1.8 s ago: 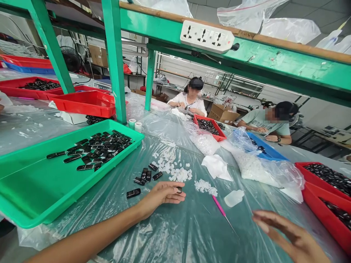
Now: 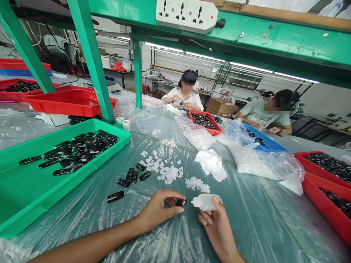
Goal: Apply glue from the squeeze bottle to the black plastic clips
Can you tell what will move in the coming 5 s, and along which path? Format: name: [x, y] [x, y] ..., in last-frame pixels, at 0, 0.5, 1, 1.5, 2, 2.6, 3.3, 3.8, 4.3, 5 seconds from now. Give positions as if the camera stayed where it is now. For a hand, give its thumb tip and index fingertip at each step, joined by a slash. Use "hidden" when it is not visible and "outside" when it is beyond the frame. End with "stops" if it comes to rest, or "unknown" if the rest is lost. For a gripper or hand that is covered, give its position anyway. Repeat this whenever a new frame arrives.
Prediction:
translucent glue squeeze bottle: [207, 202] [206, 206] [205, 208] [204, 209] [203, 213] [201, 211] [201, 209] [201, 210] [201, 212] [204, 209]
left hand: [184, 209]/[187, 200] [184, 210]/[187, 202] [184, 210]/[186, 203] [183, 211]/[184, 204] [181, 213]/[185, 202] [180, 211]/[182, 206] [180, 211]/[181, 207] [180, 211]/[180, 206] [181, 211]/[180, 207] [182, 211]/[184, 205]
right hand: [214, 196]/[205, 198] [207, 202]/[203, 199] [206, 206]/[205, 200] [204, 207]/[204, 201] [202, 213]/[203, 204] [202, 211]/[201, 203] [202, 209]/[202, 202] [200, 210]/[201, 202] [198, 214]/[201, 205] [205, 206]/[203, 201]

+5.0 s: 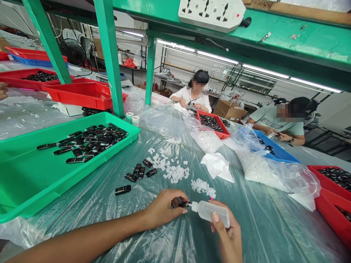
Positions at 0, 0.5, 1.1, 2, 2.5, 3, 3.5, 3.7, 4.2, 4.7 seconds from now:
right hand: [214, 210]/[211, 204] [208, 215]/[209, 207] [208, 217]/[209, 209] [210, 216]/[210, 208] [207, 218]/[209, 210] [208, 217]/[209, 210] [208, 215]/[209, 208] [209, 216]/[210, 208] [221, 203]/[211, 200] [214, 209]/[211, 203]

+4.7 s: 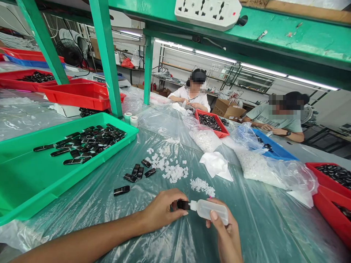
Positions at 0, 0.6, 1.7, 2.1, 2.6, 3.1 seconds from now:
translucent glue squeeze bottle: [211, 211] [210, 215] [228, 198] [235, 197] [233, 200] [233, 200]
pink-handled needle tool: [212, 201] [212, 201] [212, 201] [212, 201] [221, 211] [223, 206]
left hand: [188, 214]/[191, 206] [187, 213]/[185, 209] [188, 211]/[192, 204] [189, 211]/[193, 206] [189, 214]/[194, 209] [190, 217]/[196, 212]
right hand: [213, 208]/[210, 202] [210, 213]/[210, 206] [232, 202]/[224, 195] [227, 197]/[231, 192] [223, 214]/[231, 221] [219, 213]/[220, 215]

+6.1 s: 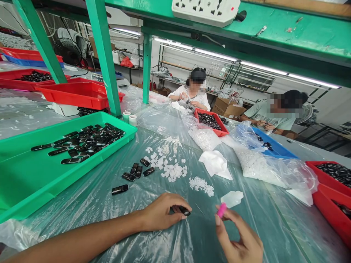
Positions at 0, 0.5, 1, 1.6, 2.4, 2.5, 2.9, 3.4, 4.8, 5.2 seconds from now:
black plastic clip: [184, 210] [183, 209] [183, 220] [184, 211] [182, 201] [181, 200] [182, 198] [181, 204] [181, 200] [182, 203]
small white plastic insert: hidden hidden hidden [192, 191] [187, 198] [186, 197] [187, 197] [189, 204] [189, 201] [189, 205]
left hand: [186, 216]/[195, 214] [187, 216]/[194, 211] [185, 229]/[195, 224] [188, 218]/[192, 219] [185, 204]/[184, 218] [185, 202]/[183, 217] [186, 202]/[185, 214] [188, 209]/[191, 215] [189, 201]/[191, 208] [188, 206]/[193, 216]
right hand: [219, 220]/[216, 211] [216, 212]/[217, 212] [179, 183]/[173, 185] [194, 192]/[192, 191] [191, 204]/[187, 192] [190, 206]/[186, 193] [197, 197]/[194, 187] [198, 190]/[196, 192] [203, 192]/[200, 190] [194, 204]/[192, 204]

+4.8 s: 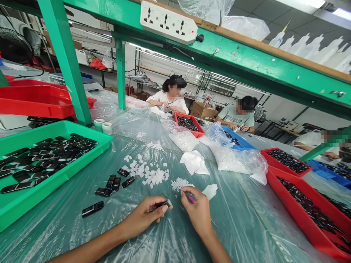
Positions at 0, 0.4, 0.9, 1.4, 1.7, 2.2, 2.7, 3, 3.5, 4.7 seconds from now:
black plastic clip: [162, 205] [163, 208] [163, 211] [165, 210] [165, 210] [164, 211] [160, 206] [122, 165] hidden hidden
black plastic clip: [116, 184] [116, 184] [116, 184] [116, 184] [116, 184] [116, 184] [116, 184] [116, 184] [116, 184] [125, 179]
small white plastic insert: [170, 204] [171, 208] [170, 211] [171, 210] [171, 209] [170, 210] [169, 205] hidden hidden hidden
left hand: [170, 204]/[173, 211] [169, 209]/[175, 218] [169, 212]/[176, 219] [169, 212]/[174, 223] [169, 210]/[168, 224] [170, 211]/[169, 225] [168, 210]/[168, 218] [130, 163]/[136, 160] [102, 166]/[105, 163] [132, 174]/[130, 173]
right hand: [183, 193]/[180, 191] [175, 205]/[173, 207] [175, 207]/[173, 209] [174, 207]/[172, 207] [173, 208]/[170, 204] [172, 210]/[169, 205] [174, 202]/[169, 201] [176, 199]/[172, 202] [171, 205]/[167, 207] [204, 200]/[200, 196]

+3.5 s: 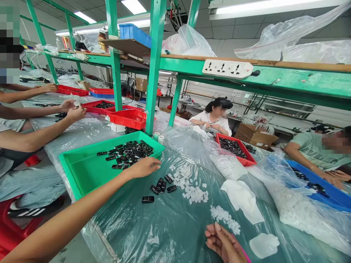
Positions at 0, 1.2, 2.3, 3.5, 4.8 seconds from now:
translucent glue squeeze bottle: [264, 245] [264, 245] [261, 241] [228, 229] [227, 237]
black plastic clip: [163, 186] [172, 183] [196, 198] [200, 222] [198, 221]
left hand: [161, 166]/[161, 165] [179, 180]/[176, 179] [201, 204]/[202, 200] [204, 228]/[208, 220] [202, 229]/[207, 224]
right hand: [213, 226]/[207, 227] [257, 240]/[251, 234] [260, 241]/[258, 236] [236, 224]/[226, 223] [225, 229]/[225, 228]

